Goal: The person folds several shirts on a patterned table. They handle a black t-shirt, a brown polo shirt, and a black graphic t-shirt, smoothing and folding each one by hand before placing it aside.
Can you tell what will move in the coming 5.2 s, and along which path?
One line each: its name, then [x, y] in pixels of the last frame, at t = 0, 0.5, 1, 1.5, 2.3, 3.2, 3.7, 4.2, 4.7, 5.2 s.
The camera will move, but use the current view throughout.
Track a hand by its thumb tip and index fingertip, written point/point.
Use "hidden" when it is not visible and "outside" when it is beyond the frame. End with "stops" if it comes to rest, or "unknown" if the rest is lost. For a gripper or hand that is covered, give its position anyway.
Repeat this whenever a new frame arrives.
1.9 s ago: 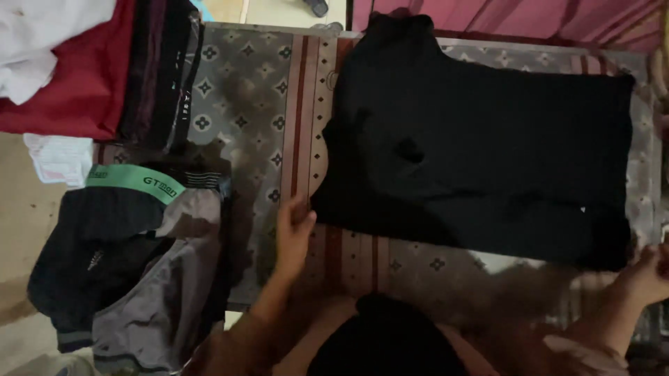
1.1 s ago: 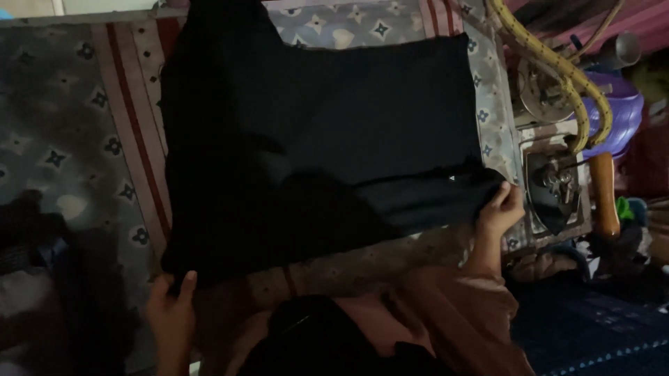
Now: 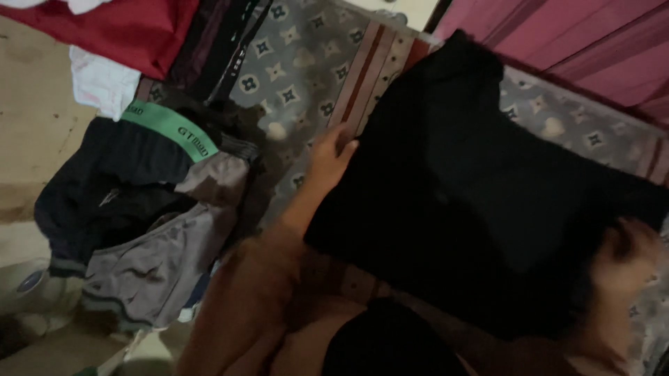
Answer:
black graphic t-shirt: [476, 209] [483, 205] [477, 233] [464, 225] [477, 236] [474, 241] [418, 216] [409, 218] [405, 214] [422, 207]
left hand: [352, 140]/[348, 127] [371, 105]/[370, 101] [368, 133]/[371, 126] [352, 135]/[361, 134] [370, 195]/[382, 186] [404, 224]/[421, 201] [398, 196]/[396, 169] [374, 202]/[379, 151] [358, 183]/[364, 151] [395, 128]/[394, 115]
right hand: [613, 232]/[624, 222] [605, 189]/[624, 165] [638, 232]/[641, 219] [633, 292]/[634, 273] [577, 249]/[605, 227] [623, 286]/[646, 306] [448, 229]/[487, 195] [473, 240]/[494, 215] [452, 214]/[478, 187] [402, 229]/[415, 203]

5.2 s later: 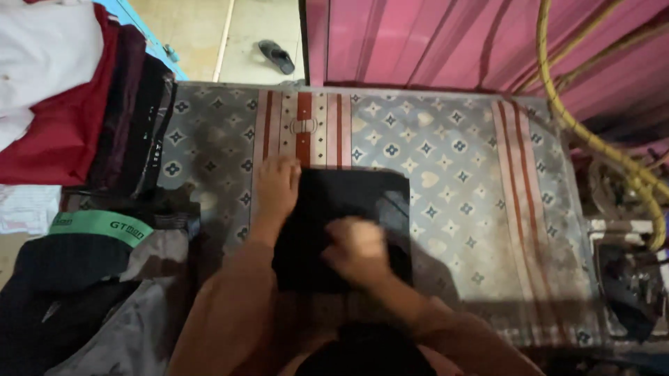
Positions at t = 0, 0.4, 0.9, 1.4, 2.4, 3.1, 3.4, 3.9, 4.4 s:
black graphic t-shirt: [343, 228] [342, 231] [332, 234] [318, 242] [322, 226] [315, 266] [323, 263] [316, 257] [321, 254]
left hand: [300, 172]/[297, 163] [293, 181]/[287, 173] [272, 130]/[277, 116] [247, 248]/[234, 242] [232, 264]/[235, 268] [285, 179]/[273, 176] [289, 165]/[283, 169] [300, 168]/[287, 161] [309, 194]/[309, 178]
right hand: [332, 252]/[335, 226] [300, 271]/[294, 263] [402, 237]/[411, 220] [391, 208]/[399, 205] [348, 317]/[361, 321] [388, 226]/[398, 222] [388, 205]/[395, 207] [385, 201]/[396, 206] [354, 214]/[357, 194]

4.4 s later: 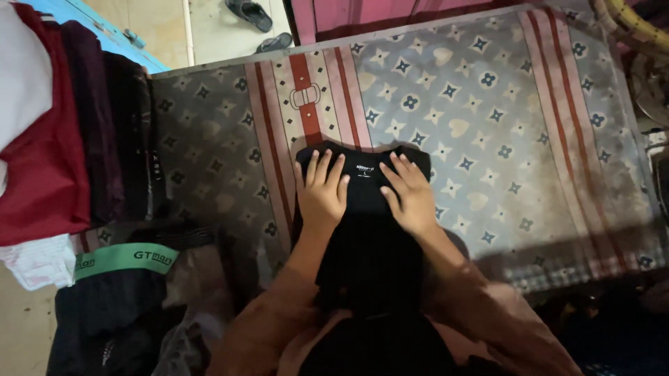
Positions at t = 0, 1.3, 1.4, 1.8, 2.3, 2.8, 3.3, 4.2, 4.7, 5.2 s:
black graphic t-shirt: [364, 230] outside outside [166, 346] [138, 360] [138, 354] [154, 329] [166, 345] [169, 350] [177, 335]
left hand: [336, 170]/[333, 152] outside outside outside/[97, 375] outside outside outside [151, 350]/[100, 340] [160, 350]/[103, 346] [166, 342]/[112, 337]
right hand: [389, 181]/[388, 158] [248, 329]/[237, 297] outside/[174, 343] [223, 340]/[221, 301] [220, 291]/[220, 282] [185, 308]/[162, 291] [184, 245]/[190, 232] [200, 304]/[208, 288] [246, 318]/[252, 314] [256, 311]/[271, 304]

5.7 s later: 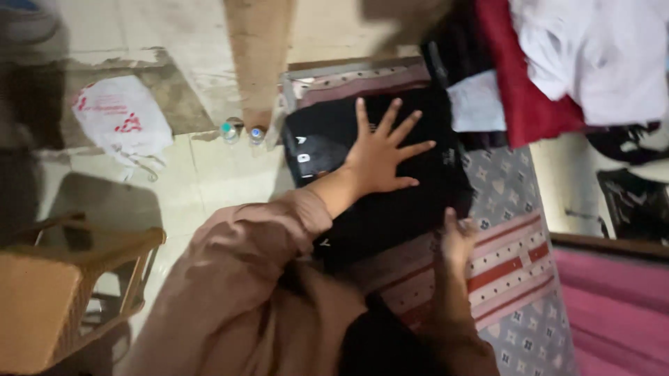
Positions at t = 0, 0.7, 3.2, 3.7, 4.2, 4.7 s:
black graphic t-shirt: [378, 172] [390, 179] hidden hidden hidden [450, 218]
left hand: [419, 181]/[433, 140] [339, 98]/[330, 90] outside outside outside outside
right hand: [453, 209]/[463, 205] [337, 241]/[338, 207] unknown

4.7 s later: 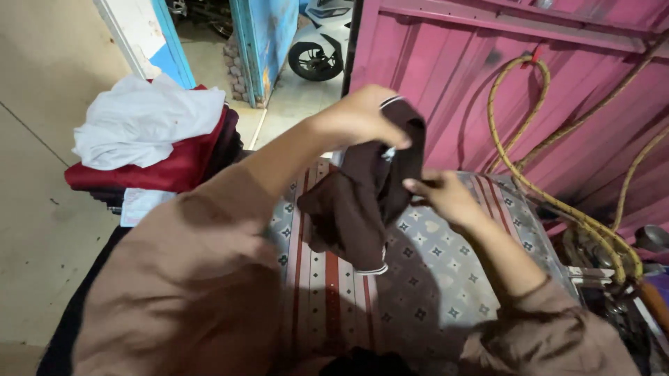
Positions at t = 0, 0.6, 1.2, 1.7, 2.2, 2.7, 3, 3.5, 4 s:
brown polo shirt: [361, 193] [355, 236] [347, 242] [356, 233] [339, 233] [333, 246] [335, 242] [341, 243] [341, 246]
left hand: [404, 145]/[405, 124] [323, 225]/[319, 226] [334, 272]/[338, 270] [354, 233]/[355, 234] [380, 290]/[383, 279] [378, 314]/[377, 305] [329, 253]/[324, 251] [305, 235]/[305, 234] [320, 249]/[321, 240]
right hand: [410, 187]/[413, 185] [419, 246]/[421, 236] [402, 300]/[398, 285] [432, 273]/[425, 264] [392, 286]/[401, 278] [372, 299]/[371, 294] [374, 309]/[374, 291] [380, 309]/[381, 299] [385, 293]/[385, 283]

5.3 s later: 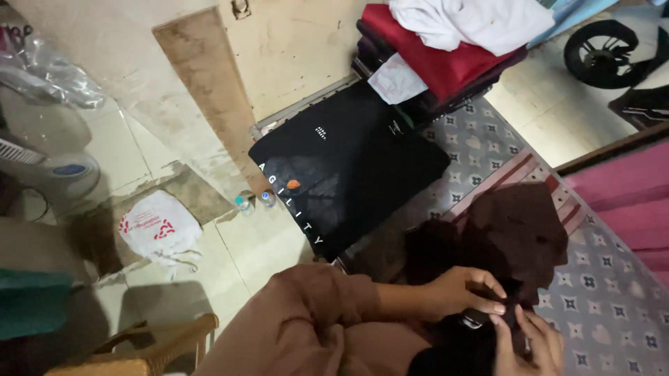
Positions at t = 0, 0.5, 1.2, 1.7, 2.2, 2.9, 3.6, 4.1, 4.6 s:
left hand: [500, 311]/[502, 303] [497, 307]/[490, 296] [499, 305]/[505, 282] [505, 328]/[510, 314] [516, 329]/[522, 312] [513, 331]/[514, 314] [495, 314]/[488, 305] [508, 321]/[502, 312] [525, 304]/[521, 300]
right hand: [497, 322]/[512, 314] [507, 309]/[512, 307] [515, 308]/[526, 303] [524, 322]/[535, 312] unknown

